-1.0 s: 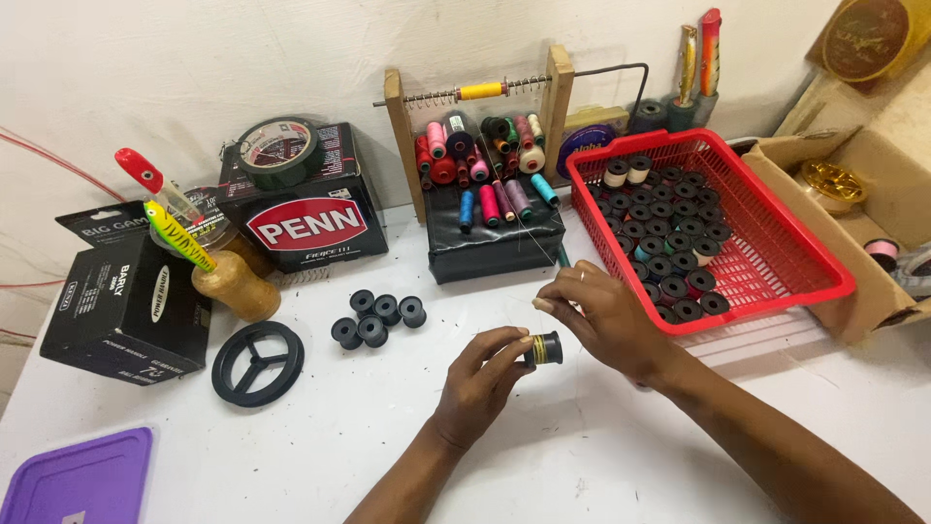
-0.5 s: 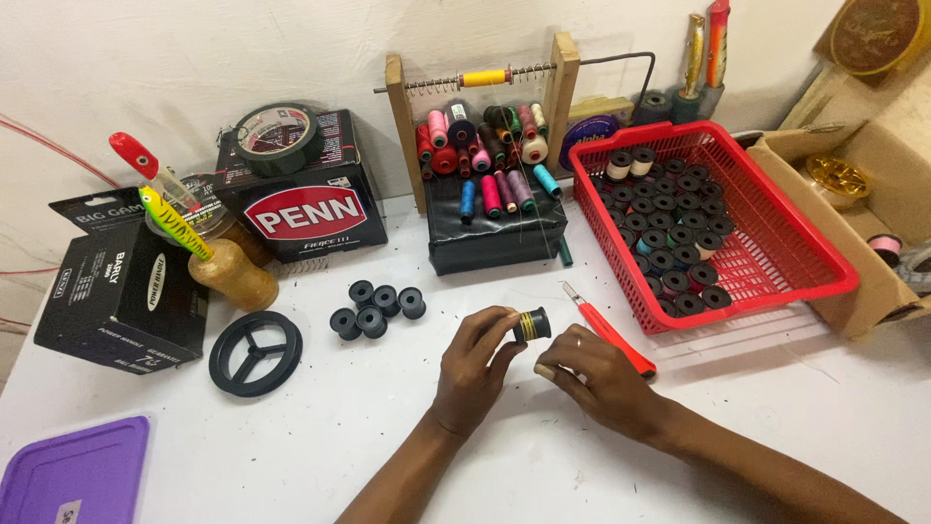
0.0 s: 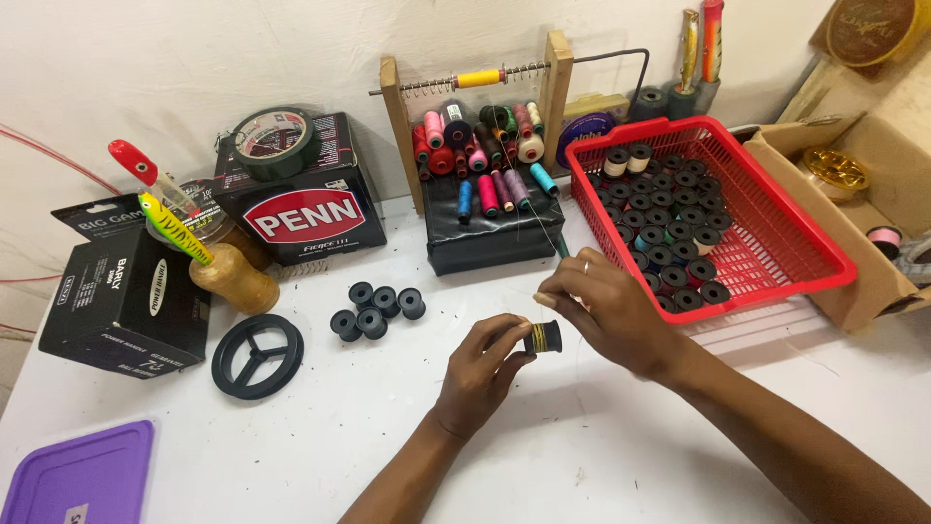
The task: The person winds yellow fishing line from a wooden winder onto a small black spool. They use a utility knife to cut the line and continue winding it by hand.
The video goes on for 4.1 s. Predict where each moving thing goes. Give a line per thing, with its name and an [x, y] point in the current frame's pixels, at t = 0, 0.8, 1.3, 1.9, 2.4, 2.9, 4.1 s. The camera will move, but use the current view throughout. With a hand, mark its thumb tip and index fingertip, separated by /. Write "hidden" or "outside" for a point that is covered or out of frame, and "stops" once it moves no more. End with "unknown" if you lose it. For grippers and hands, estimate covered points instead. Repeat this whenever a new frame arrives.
small black spool with yellow line: [543, 338] [536, 330] [542, 340] [529, 324] [540, 338] [531, 331] [523, 328]
left hand: [525, 346]/[528, 324] [525, 343]/[519, 316] [529, 354]/[526, 324] [519, 339]/[512, 311] [530, 349]/[526, 321] [523, 344]/[513, 316] [514, 339]/[511, 314]
right hand: [541, 298]/[546, 300] [550, 363]/[555, 368] [535, 296]/[536, 296] [546, 366]/[553, 369] [543, 298]/[548, 302] [539, 335]/[544, 337] [539, 336]/[539, 331]

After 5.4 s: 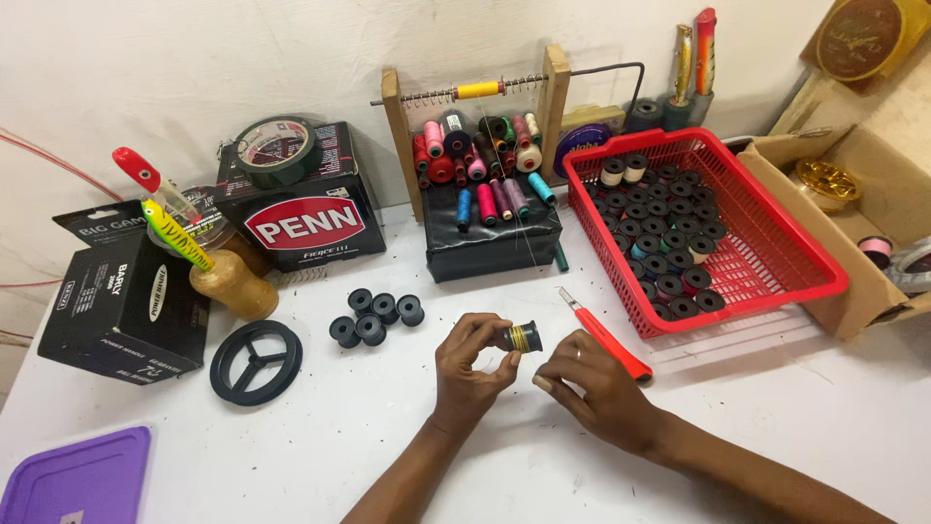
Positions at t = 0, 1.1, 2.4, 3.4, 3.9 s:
right hand: [539, 384]/[541, 383] [545, 387]/[547, 387] [560, 379]/[565, 380] [553, 389]/[556, 390] [553, 319]/[556, 324]

